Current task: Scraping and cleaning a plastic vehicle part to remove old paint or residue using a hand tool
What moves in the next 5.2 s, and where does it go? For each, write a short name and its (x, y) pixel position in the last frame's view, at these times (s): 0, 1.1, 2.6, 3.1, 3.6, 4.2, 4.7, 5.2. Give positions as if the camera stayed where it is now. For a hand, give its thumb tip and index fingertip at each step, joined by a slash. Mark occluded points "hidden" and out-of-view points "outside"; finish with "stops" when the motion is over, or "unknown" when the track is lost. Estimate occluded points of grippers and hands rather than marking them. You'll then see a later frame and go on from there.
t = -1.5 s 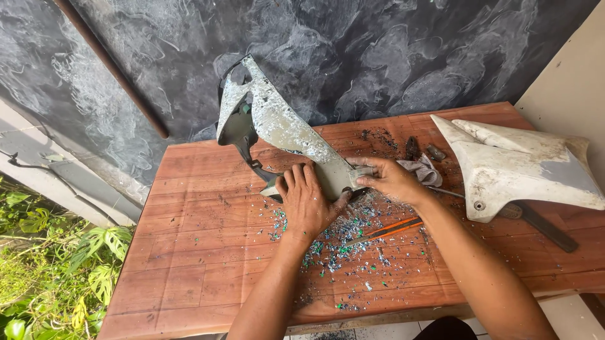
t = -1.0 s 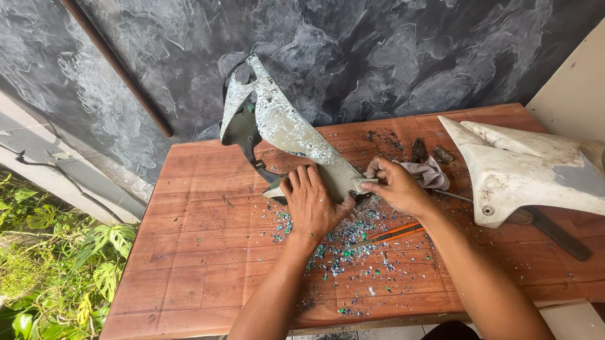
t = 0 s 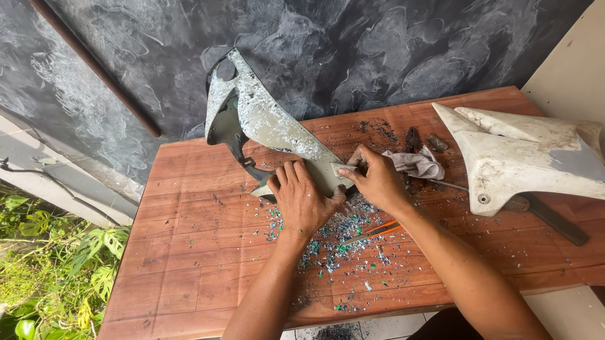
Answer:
small folded piece of sandpaper: (342, 170) (346, 176) (346, 181) (348, 170) (390, 154) (374, 166) (379, 164) (370, 161)
left hand: (336, 195)/(305, 166) (338, 196)/(307, 169) (319, 211)/(305, 165) (334, 209)/(306, 161) (327, 202)/(310, 154) (323, 198)/(316, 144) (345, 200)/(349, 146) (350, 194)/(351, 149)
right hand: (346, 171)/(353, 165) (350, 180)/(354, 173) (345, 186)/(351, 179) (352, 174)/(358, 168) (395, 158)/(390, 153) (366, 176)/(369, 163) (373, 174)/(372, 164) (374, 171)/(364, 164)

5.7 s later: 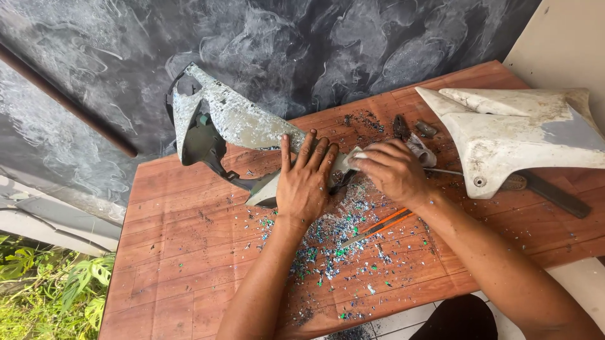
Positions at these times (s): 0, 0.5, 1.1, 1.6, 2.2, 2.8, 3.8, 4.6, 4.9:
small folded piece of sandpaper: (354, 158) (344, 169) (353, 160) (348, 165) (345, 172) (364, 149) (350, 152) (350, 148) (348, 156)
right hand: (359, 168)/(353, 164) (352, 181)/(342, 180) (357, 171)/(350, 167) (356, 172)/(350, 169) (350, 182)/(342, 179) (367, 158)/(359, 150) (356, 167)/(351, 164) (356, 163)/(351, 161) (354, 172)/(348, 168)

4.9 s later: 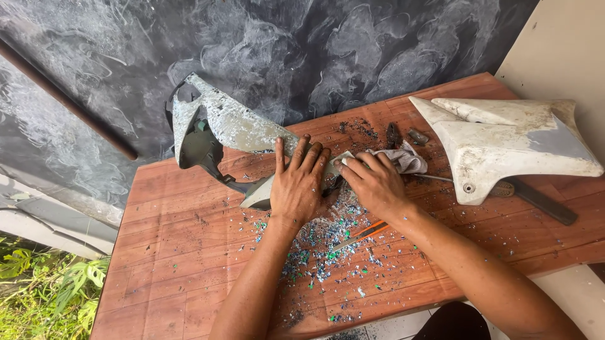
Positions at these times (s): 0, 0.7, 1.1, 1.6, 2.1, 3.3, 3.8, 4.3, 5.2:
gray plastic fairing with flaking paint: (237, 131) (238, 130) (238, 128) (239, 132) (240, 142) stops
small folded piece of sandpaper: (341, 161) (344, 157) (342, 165) (346, 167) (359, 192) (341, 196) (336, 190) (341, 194) (344, 196)
orange utility knife: (372, 229) (372, 229) (372, 229) (372, 229) (372, 229) (398, 177) (390, 166) (398, 170) (400, 167)
crumpled pale rag: (406, 160) (406, 160) (406, 160) (406, 160) (406, 160) (406, 160) (383, 160) (402, 155) (418, 176)
left hand: (333, 195)/(328, 152) (334, 195)/(328, 152) (334, 193)/(328, 151) (332, 201)/(329, 158) (321, 216)/(326, 182) (328, 218)/(322, 193) (334, 213)/(323, 191) stops
right hand: (346, 176)/(341, 172) (350, 176)/(344, 174) (349, 182)/(344, 180) (352, 173)/(346, 168) (361, 196)/(356, 190) (340, 194)/(336, 194) (337, 191)/(326, 184) (338, 195)/(330, 190) (340, 195)/(346, 198)

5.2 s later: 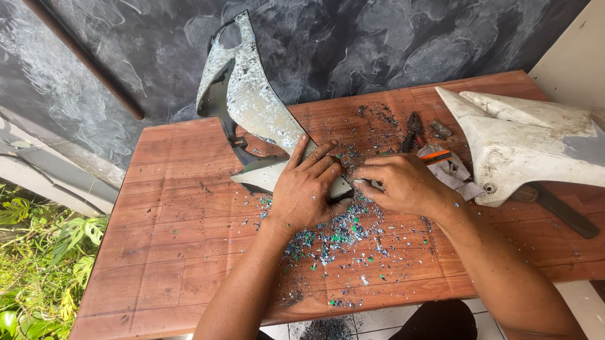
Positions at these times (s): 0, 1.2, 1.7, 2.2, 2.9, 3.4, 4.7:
orange utility knife: (431, 158) (445, 181) (447, 194) stops
left hand: (349, 200)/(341, 175) (347, 205)/(346, 173) (345, 202)/(342, 175) (345, 200)/(343, 174) (344, 200)/(344, 173) (345, 199)/(346, 173) (346, 210)/(342, 157)
right hand: (358, 180)/(365, 184) (364, 195)/(361, 188) (368, 196)/(362, 189) (370, 196)/(363, 188) (373, 196)/(364, 189) (368, 191)/(354, 185) (376, 196)/(347, 179)

